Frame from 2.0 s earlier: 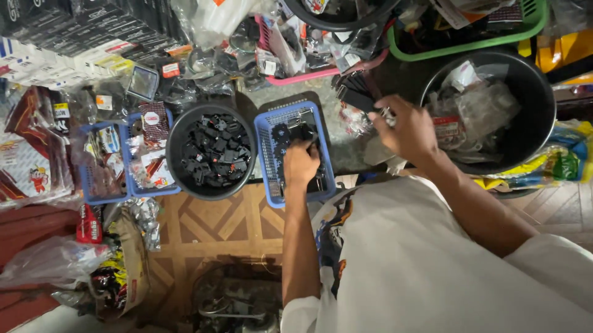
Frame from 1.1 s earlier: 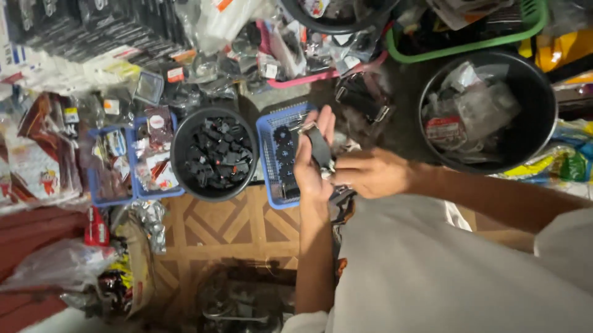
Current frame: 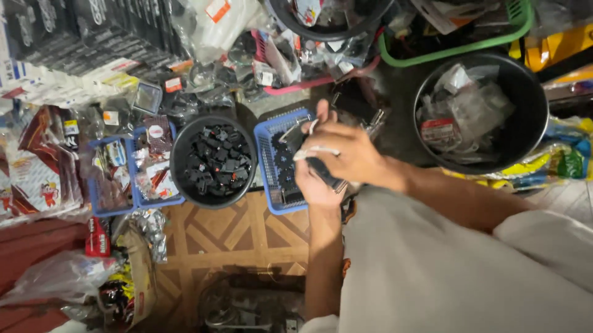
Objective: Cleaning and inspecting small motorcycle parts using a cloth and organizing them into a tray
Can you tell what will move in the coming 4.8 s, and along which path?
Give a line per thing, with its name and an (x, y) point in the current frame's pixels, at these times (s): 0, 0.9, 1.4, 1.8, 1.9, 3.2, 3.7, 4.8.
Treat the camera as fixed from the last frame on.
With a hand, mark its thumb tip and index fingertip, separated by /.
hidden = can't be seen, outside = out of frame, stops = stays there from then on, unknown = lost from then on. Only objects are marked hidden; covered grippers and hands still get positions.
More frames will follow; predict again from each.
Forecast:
white cloth: (317, 152) (379, 139) (393, 114) (406, 107) (405, 110) (310, 149) (337, 149) (354, 156)
black rubber strap with metal loops: (317, 166) (329, 123) (348, 105) (348, 105) (348, 105) hidden hidden hidden
black rubber strap with metal loops: hidden hidden (294, 139) (292, 140) (289, 143) (296, 130) (307, 156) (311, 139)
left hand: (279, 143)/(301, 133) (300, 141)/(320, 137) (295, 148)/(294, 148) (297, 154)/(286, 149) (294, 156)/(285, 148) (279, 145)/(291, 119) (274, 143)/(293, 122) (271, 138)/(292, 136)
right hand: (307, 152)/(302, 152) (357, 120)/(363, 120) (373, 89)/(389, 82) (397, 87)/(411, 77) (397, 90)/(409, 80) (298, 142)/(297, 141) (333, 146)/(331, 128) (350, 146)/(355, 147)

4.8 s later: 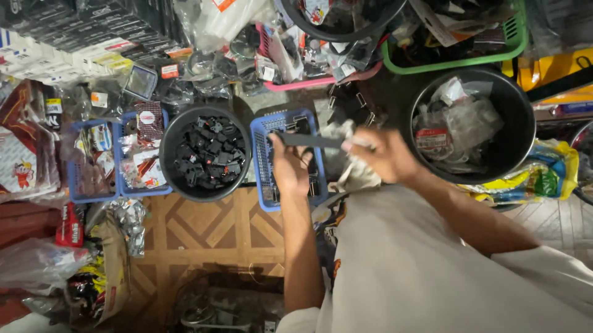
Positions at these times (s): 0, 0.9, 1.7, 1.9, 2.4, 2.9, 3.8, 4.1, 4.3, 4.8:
white cloth: (352, 159) (388, 141) (355, 142) (323, 173) (316, 134) (332, 143) (327, 148) (339, 157) (337, 150) (307, 152)
black rubber strap with metal loops: (310, 141) (348, 99) hidden hidden hidden hidden hidden hidden hidden hidden
black rubber strap with metal loops: hidden (298, 148) (290, 154) (300, 148) (321, 162) (327, 165) (313, 175) (297, 166) (297, 157) (298, 158)
left hand: (270, 137)/(290, 137) (315, 157)/(299, 154) (297, 163)/(288, 140) (302, 175)/(302, 138) (336, 187)/(318, 145) (341, 199)/(321, 146) (276, 151)/(303, 147) (269, 157)/(294, 150) (295, 148)/(297, 150) (272, 153)/(288, 125)
right hand: (349, 150)/(354, 151) (388, 111)/(399, 113) (356, 149)/(352, 140) (324, 179)/(315, 173) (318, 128)/(311, 122) (323, 134)/(318, 132) (318, 150)/(315, 145) (332, 144)/(334, 142) (333, 146)/(335, 144) (318, 172)/(312, 166)

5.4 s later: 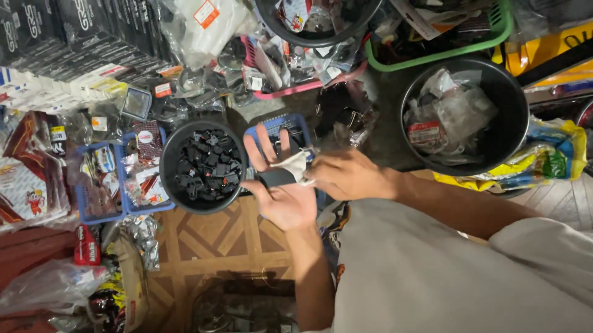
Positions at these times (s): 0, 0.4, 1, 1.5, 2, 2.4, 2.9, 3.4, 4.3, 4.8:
white cloth: (298, 166) (299, 163) (322, 188) (361, 154) (370, 144) (379, 135) (336, 146) (298, 180) (310, 200) (262, 210)
black rubber strap with metal loops: (275, 177) (269, 179) (285, 188) (319, 145) (341, 118) (341, 118) hidden hidden hidden hidden
black rubber strap with metal loops: hidden hidden hidden hidden (294, 147) (293, 146) (281, 155) (297, 151) (271, 183) (250, 193)
left hand: (243, 181)/(246, 137) (225, 184)/(228, 133) (241, 186)/(250, 123) (262, 146)/(280, 133) (295, 160)/(290, 164) (295, 151)/(290, 152) (282, 162)/(278, 152) (311, 191)/(291, 143) (255, 182)/(259, 173) (229, 193)/(248, 177)
right hand: (312, 182)/(311, 179) (310, 181)/(303, 173) (315, 202)/(325, 196) (349, 134)/(367, 132) (363, 111)/(371, 107) (376, 114)/(383, 116) (328, 141)/(335, 138) (307, 180)/(302, 180) (311, 201)/(300, 199) (264, 213)/(257, 208)

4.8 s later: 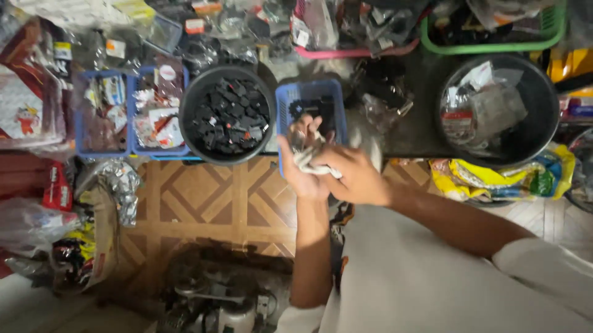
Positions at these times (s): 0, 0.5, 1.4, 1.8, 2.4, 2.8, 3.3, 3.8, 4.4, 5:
white cloth: (315, 162) (296, 156) (402, 120) (409, 121) (400, 125) (360, 116) (359, 125) (375, 144) (368, 146) (363, 142)
black rubber strap with metal loops: (301, 143) (292, 163) (379, 98) (390, 90) hidden hidden hidden hidden hidden hidden
black rubber strap with metal loops: hidden hidden hidden (315, 133) (338, 131) (355, 133) (350, 122) (349, 128) (338, 128) (348, 133)
left hand: (278, 139)/(304, 125) (263, 150)/(283, 124) (317, 128)/(317, 115) (324, 137)/(307, 130) (349, 140)/(330, 117) (333, 133)/(349, 118) (325, 137)/(334, 110) (323, 128)/(327, 103) (322, 131)/(331, 117) (324, 128)/(348, 112)
right hand: (317, 165)/(310, 159) (297, 160)/(294, 154) (408, 91)/(409, 93) (416, 83)/(427, 80) (405, 127)/(393, 123) (352, 105)/(351, 103) (359, 124)/(354, 124) (371, 154)/(370, 149) (367, 147)/(364, 147) (351, 142)/(349, 133)

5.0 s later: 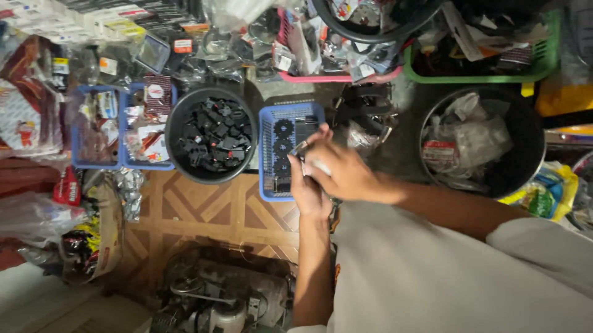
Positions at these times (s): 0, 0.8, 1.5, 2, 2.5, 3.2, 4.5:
white cloth: (320, 168) (379, 142) (394, 130) (340, 139) (313, 144) (315, 144) (383, 149)
black rubber strap with metal loops: (308, 157) (349, 115) (360, 100) hidden hidden hidden hidden
black rubber strap with metal loops: hidden hidden (308, 127) (323, 152) (282, 154) (307, 165) (353, 112)
left hand: (284, 153)/(309, 137) (279, 138)/(288, 130) (315, 137)/(305, 131) (302, 130)/(322, 120) (260, 155)/(288, 124) (275, 153)/(297, 143) (291, 177)/(292, 172)
right hand: (308, 169)/(305, 160) (372, 119)/(369, 114) (390, 133)/(391, 107) (335, 142)/(328, 128) (308, 165)/(301, 159) (312, 144)/(309, 132) (373, 122)/(374, 120)

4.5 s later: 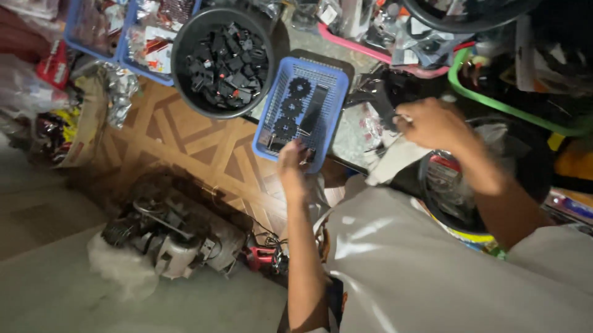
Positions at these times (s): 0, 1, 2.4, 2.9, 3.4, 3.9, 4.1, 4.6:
white cloth: (397, 155) (405, 143) (312, 170) (319, 181) (336, 184) (387, 159) (397, 151) (420, 146)
black rubber strap with metal loops: (295, 151) (295, 142) (298, 157) (301, 164) (308, 174) (389, 112) (394, 104) (395, 104)
left hand: (295, 146)/(297, 141) (293, 137)/(289, 133) (279, 159)/(288, 132) (283, 150)/(302, 141) (277, 152)/(295, 135) (297, 121)/(297, 125) (309, 126)/(306, 122) (307, 111)/(306, 105)
right hand: (400, 124)/(401, 123) (410, 127)/(409, 117) (310, 170)/(315, 165) (317, 186)/(315, 177) (331, 197)/(322, 179) (394, 137)/(395, 119) (401, 126)/(411, 119) (439, 119)/(457, 115)

